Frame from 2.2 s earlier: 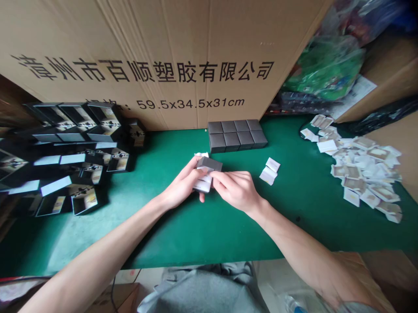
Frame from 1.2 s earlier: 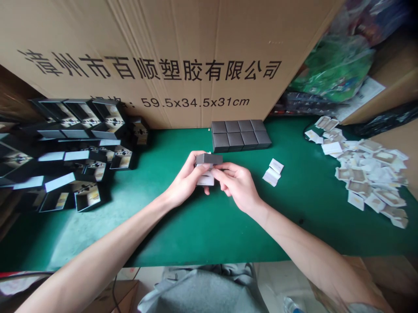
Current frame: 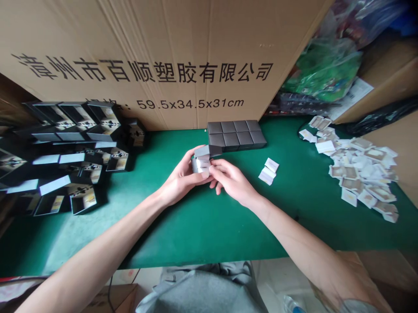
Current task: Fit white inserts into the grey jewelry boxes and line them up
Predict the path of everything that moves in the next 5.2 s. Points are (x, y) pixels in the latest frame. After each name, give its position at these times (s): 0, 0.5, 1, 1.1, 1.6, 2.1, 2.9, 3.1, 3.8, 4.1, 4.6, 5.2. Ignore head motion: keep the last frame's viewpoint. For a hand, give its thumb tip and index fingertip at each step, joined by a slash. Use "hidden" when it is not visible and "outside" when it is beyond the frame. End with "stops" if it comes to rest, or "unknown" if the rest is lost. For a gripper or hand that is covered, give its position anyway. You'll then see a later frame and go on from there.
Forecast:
grey hinged jewelry box: (202, 161) (205, 160) (209, 160) (210, 161) (209, 163) (209, 168) (208, 163) (208, 163) (209, 161) (210, 162) (210, 165) (208, 169)
left hand: (209, 174)/(207, 149) (208, 175)/(210, 152) (206, 164)/(209, 155) (206, 165)/(210, 157) (206, 165)/(209, 160) (207, 166)/(212, 162) (208, 167)/(210, 160) (208, 168)/(209, 161) (209, 173)/(211, 157) (209, 174)/(211, 156) (209, 172)/(210, 157) (206, 167)/(209, 160)
right hand: (209, 168)/(207, 167) (211, 168)/(211, 164) (215, 162)/(212, 157) (214, 163)/(211, 160) (212, 165)/(209, 161) (212, 168)/(211, 166) (213, 167)/(210, 160) (211, 169)/(209, 160) (211, 170)/(208, 156) (210, 172)/(206, 158) (210, 171)/(209, 160) (212, 167)/(209, 163)

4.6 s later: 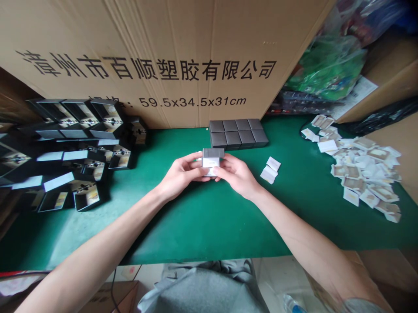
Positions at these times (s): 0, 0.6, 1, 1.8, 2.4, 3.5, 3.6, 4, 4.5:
grey hinged jewelry box: (212, 163) (210, 166) (211, 168) (204, 171) (210, 177) (217, 178) (215, 177) (209, 175) (206, 174)
left hand: (211, 170)/(211, 155) (208, 164)/(211, 158) (210, 166)/(212, 161) (207, 164)/(204, 160) (210, 174)/(210, 161) (215, 176)/(217, 165) (212, 176)/(217, 166) (205, 171)/(211, 165) (202, 171)/(209, 163)

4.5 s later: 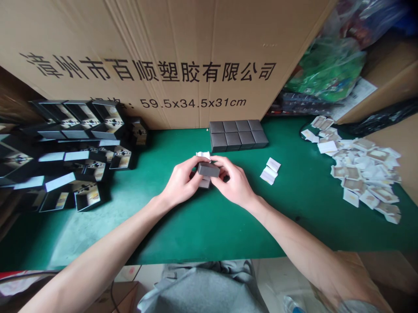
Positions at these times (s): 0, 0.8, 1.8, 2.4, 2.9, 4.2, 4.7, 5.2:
left hand: (202, 171)/(210, 164) (208, 170)/(213, 163) (209, 166)/(211, 163) (212, 171)/(212, 160) (211, 171)/(212, 161) stops
right hand: (212, 175)/(208, 160) (214, 171)/(208, 158) (211, 171)/(209, 166) (213, 170)/(212, 165) (213, 170)/(211, 165) (260, 152)/(256, 149) (247, 160)/(245, 155) (222, 171)/(218, 168)

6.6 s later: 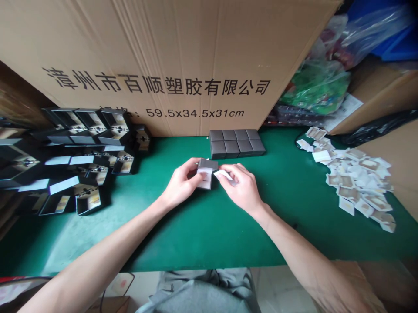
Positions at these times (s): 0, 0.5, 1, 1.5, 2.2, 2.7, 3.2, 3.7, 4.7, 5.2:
white printed lid insert: (224, 175) (218, 177) (222, 169) (216, 174) (215, 176) (215, 177) (218, 182) (213, 184) (212, 173) (211, 173)
left hand: (209, 172)/(210, 164) (202, 168)/(204, 162) stops
right hand: (221, 174)/(219, 171) (217, 173)/(216, 169) (224, 168)/(225, 164) (218, 172)/(221, 172) (218, 177)/(215, 175) (219, 180)/(215, 175) (222, 183)/(210, 182) (214, 181)/(211, 180) (215, 174)/(218, 175) (214, 173)/(215, 174)

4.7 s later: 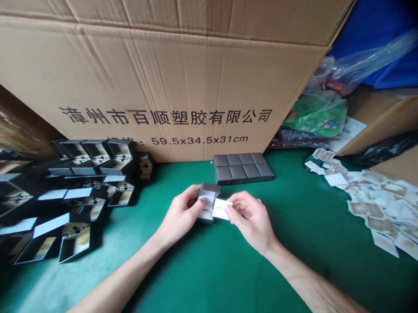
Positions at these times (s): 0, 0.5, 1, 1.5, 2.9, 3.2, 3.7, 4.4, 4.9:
grey hinged jewelry box: (208, 202) (208, 203) (209, 202) (209, 203) (217, 208) (217, 211) (220, 221) (225, 232) (224, 230)
white printed lid insert: (222, 210) (221, 208) (221, 209) (221, 204) (217, 208) (218, 210) (224, 215) (227, 221) (225, 218)
left hand: (210, 197)/(212, 190) (209, 199)/(212, 193) (209, 199)/(212, 191) (212, 199)/(213, 192) (222, 219)/(219, 201) (221, 211)/(220, 202) (223, 213)/(222, 214) (224, 220)/(213, 229) (219, 221)/(208, 228)
right hand: (225, 206)/(227, 206) (223, 205)/(224, 204) (224, 204)/(224, 204) (227, 209)/(230, 204) (228, 213)/(220, 210) (229, 213)/(224, 211) (227, 212)/(223, 201) (224, 213)/(226, 218) (224, 213)/(220, 210)

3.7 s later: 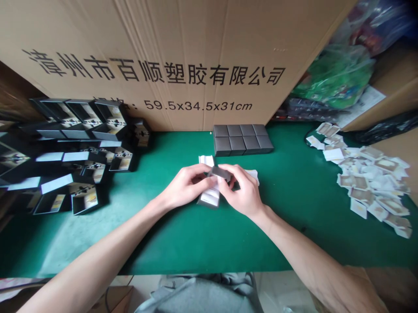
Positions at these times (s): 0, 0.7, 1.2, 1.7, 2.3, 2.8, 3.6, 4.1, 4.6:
grey hinged jewelry box: (214, 186) (218, 195) (218, 194) (218, 195) (219, 195) (223, 184) (217, 168) (219, 170) (215, 182)
white printed lid insert: (219, 181) (221, 186) (220, 184) (220, 185) (221, 185) (226, 177) (224, 163) (226, 165) (227, 180)
left hand: (218, 179)/(217, 181) (218, 186)/(208, 193) (214, 187)/(204, 192) (215, 188)/(204, 193) (218, 187)/(207, 193) (221, 209)/(221, 170) (210, 169)/(213, 158) (216, 177)/(215, 169) (205, 173)/(214, 181)
right hand: (222, 179)/(219, 169) (219, 180)/(220, 184) (219, 180)/(215, 177) (216, 181)/(219, 184) (217, 181)/(220, 183) (223, 170)/(222, 168) (230, 164)/(226, 159) (234, 162)/(227, 164) (235, 178)/(217, 188)

